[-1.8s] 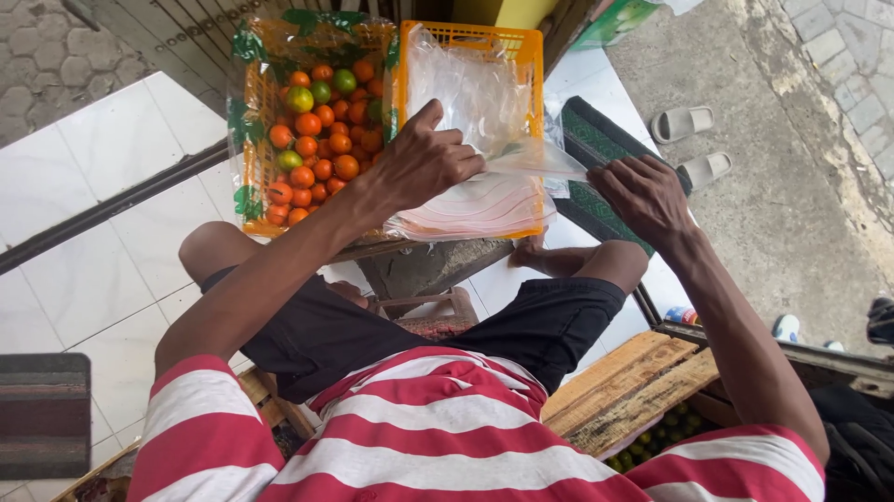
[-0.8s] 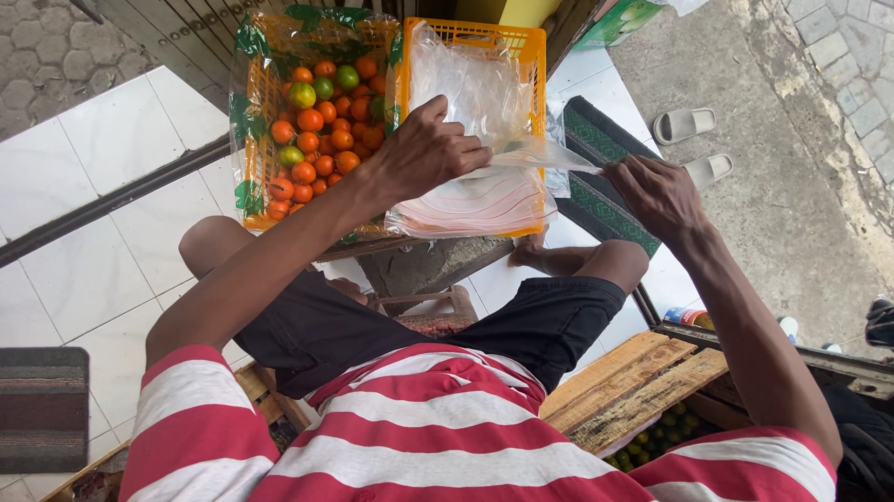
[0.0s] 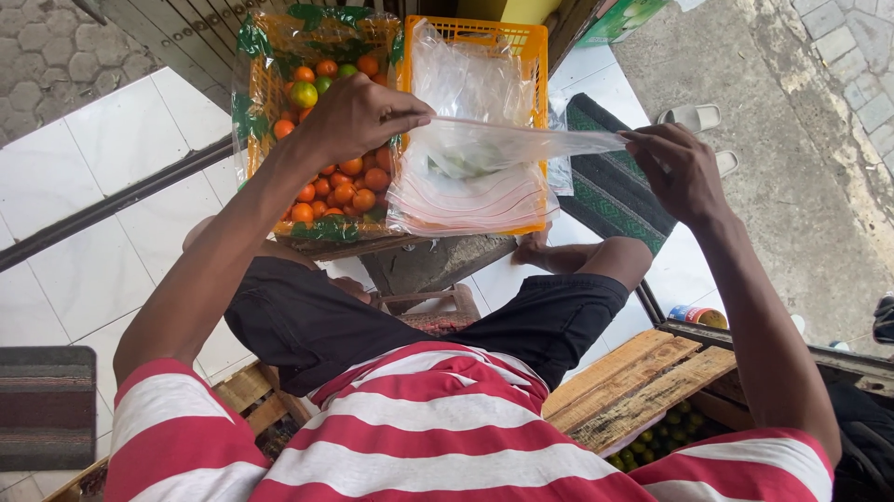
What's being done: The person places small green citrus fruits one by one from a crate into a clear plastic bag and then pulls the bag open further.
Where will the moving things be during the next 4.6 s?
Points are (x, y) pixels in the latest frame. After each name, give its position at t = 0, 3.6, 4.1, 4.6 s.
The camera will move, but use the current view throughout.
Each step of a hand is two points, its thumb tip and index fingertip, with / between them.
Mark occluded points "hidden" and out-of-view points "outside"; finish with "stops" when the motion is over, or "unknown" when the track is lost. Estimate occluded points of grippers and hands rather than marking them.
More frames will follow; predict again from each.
clear zip bag with green citrus fruits: (492, 151) (471, 79) stops
left hand: (426, 122)/(430, 113) (481, 231)/(473, 210) (481, 229)/(473, 209) (425, 203)/(443, 181)

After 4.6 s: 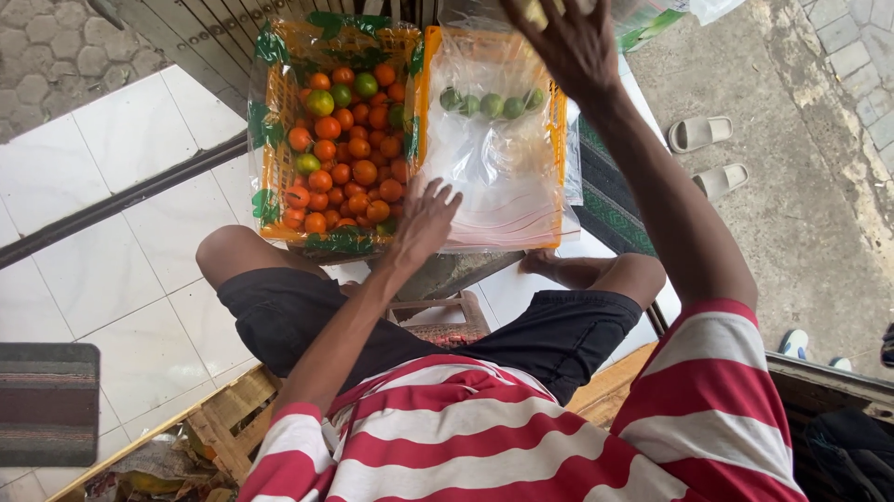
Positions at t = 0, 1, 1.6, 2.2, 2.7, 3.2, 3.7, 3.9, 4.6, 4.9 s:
empty clear zip bag with red seal: (492, 181) (492, 181) (492, 181) (492, 181) (487, 183) (488, 184) (493, 162) (500, 159) (497, 155) (493, 146)
left hand: (442, 216)/(461, 193) (430, 185)/(429, 189) (418, 187)/(435, 175) (437, 185)/(442, 162) (435, 173)/(438, 166) (432, 200)/(430, 163) (459, 214)/(467, 199) (459, 214)/(466, 200) (480, 162)/(461, 103) (425, 102)/(435, 97)
right hand: (540, 43)/(494, 0) (456, 212)/(456, 197) (450, 202)/(458, 202) (454, 189)/(462, 194) (455, 207)/(461, 179) (486, 199)/(471, 187) (525, 172)/(498, 164) (534, 167)/(509, 160) (528, 166)/(537, 162) (568, 155)/(571, 152)

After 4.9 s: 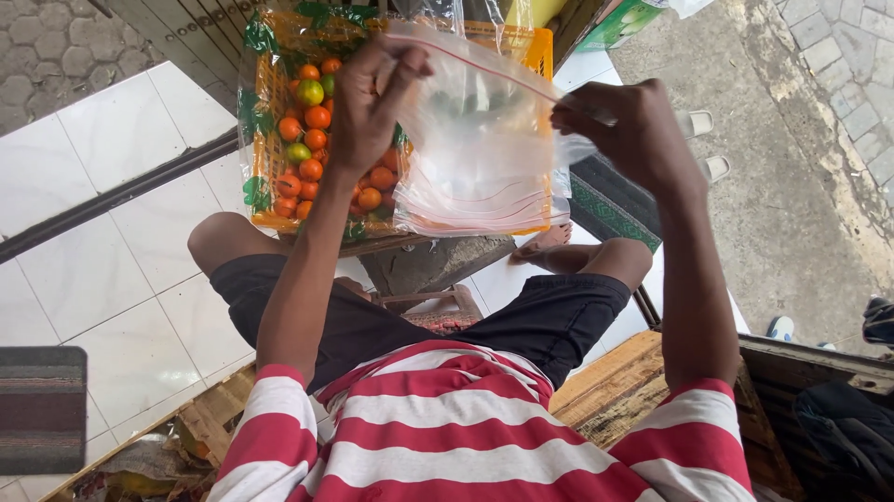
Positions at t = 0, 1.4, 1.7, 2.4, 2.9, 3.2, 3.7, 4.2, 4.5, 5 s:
empty clear zip bag with red seal: (482, 119) (481, 141) (475, 141) (469, 130) (466, 133) (461, 133) (475, 139) (466, 132) stops
left hand: (416, 60)/(425, 59) (400, 62)/(411, 76) (389, 61)/(400, 71) (450, 87)/(427, 72) (393, 64)/(395, 53) (363, 86)/(349, 53) (380, 102)/(391, 91) (379, 91)/(374, 83) (380, 90)/(374, 83) (384, 87)/(374, 75)
right hand: (553, 116)/(556, 114) (522, 130)/(515, 139) (520, 135)/(515, 140) (511, 108)/(520, 107) (522, 117)/(528, 105) (549, 112)/(580, 94) (568, 108)/(597, 116) (549, 115)/(574, 112) (562, 121)/(575, 113) (558, 128)/(562, 124)

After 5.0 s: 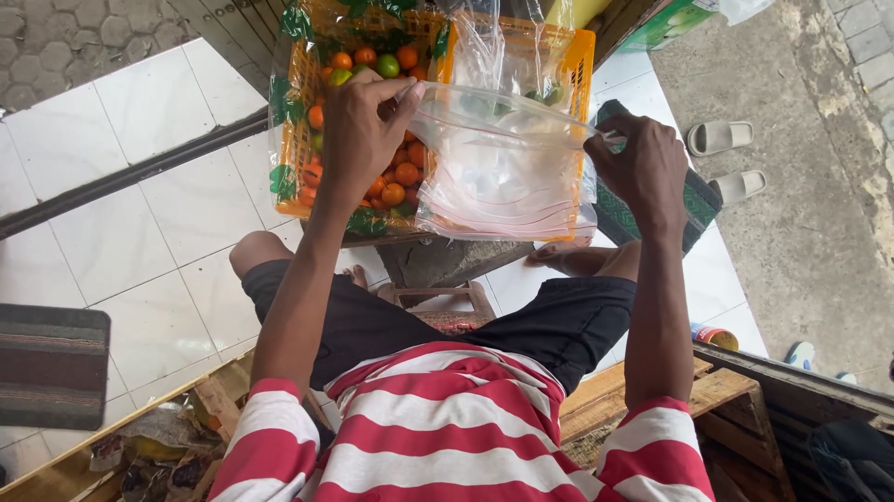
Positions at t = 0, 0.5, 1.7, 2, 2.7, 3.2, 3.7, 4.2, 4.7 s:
empty clear zip bag with red seal: (500, 139) (494, 157) (505, 160) (505, 165) (482, 188) (481, 196) (504, 198) (485, 195) (493, 179)
left hand: (421, 91)/(411, 77) (403, 113)/(397, 113) (409, 121)/(409, 110) (408, 135)/(421, 130) (393, 156)/(379, 182) (384, 154)/(370, 187) (421, 163)/(423, 187) (383, 142)/(389, 172) (428, 170)/(408, 151)
right hand: (597, 143)/(601, 137) (588, 158)/(596, 158) (605, 153)/(612, 140) (599, 167)/(596, 157) (572, 207)/(569, 212) (584, 227)/(579, 230) (606, 209)/(585, 215) (575, 208)/(561, 219) (560, 207)/(577, 191)

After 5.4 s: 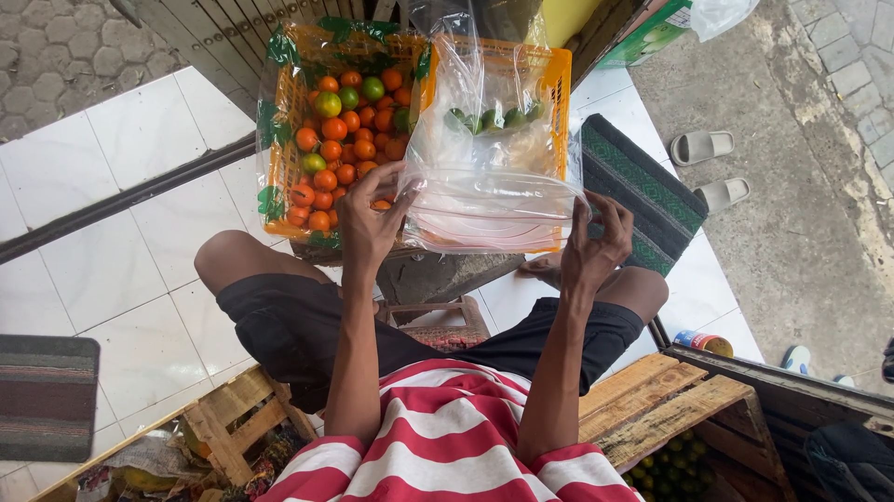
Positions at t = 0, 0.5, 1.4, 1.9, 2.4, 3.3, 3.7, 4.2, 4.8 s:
empty clear zip bag with red seal: (492, 192) (488, 196) (474, 209) (489, 208) (481, 201) (479, 192) (479, 201) (479, 205) (467, 212)
left hand: (418, 189)/(406, 164) (402, 178)/(409, 160) (388, 179)/(386, 197) (397, 176)/(394, 210) (419, 213)/(387, 207) (401, 175)/(400, 163) (400, 179)/(406, 172) (388, 182)/(387, 196) (379, 174)/(368, 222)
right hand: (585, 200)/(587, 197) (566, 208)/(568, 197) (568, 212)/(554, 214) (592, 199)/(570, 212) (541, 221)/(547, 211) (551, 200)/(564, 191) (557, 212)/(557, 201) (564, 214)/(558, 217) (560, 204)/(539, 213)

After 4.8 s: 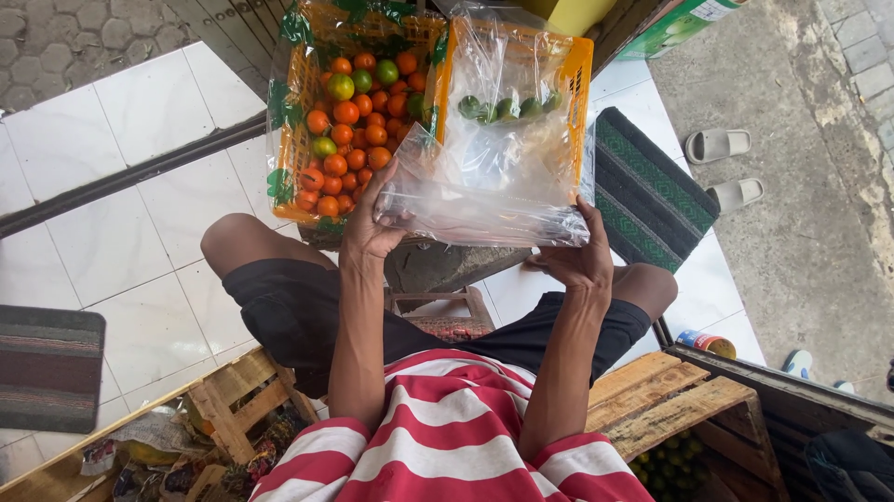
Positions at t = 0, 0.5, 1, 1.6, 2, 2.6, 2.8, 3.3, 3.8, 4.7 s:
empty clear zip bag with red seal: (482, 204) (486, 206) (487, 207) (492, 197) (497, 184) (500, 179) (494, 184) (486, 198) stops
left hand: (394, 161)/(380, 210) (398, 156)/(380, 208) (402, 158)/(386, 202) (433, 179)/(417, 183) (422, 169)/(415, 155) (414, 165)/(421, 153) (405, 172)/(413, 167) (400, 175)/(403, 177) (404, 165)/(392, 194) (410, 215)/(396, 200)
right hand: (578, 199)/(556, 208) (604, 178)/(579, 212) (602, 179)/(584, 217) (556, 217)/(561, 209) (573, 195)/(584, 189) (574, 204)/(580, 185) (568, 206)/(576, 185) (571, 217)/(565, 216) (585, 209)/(569, 207) (540, 257)/(555, 226)

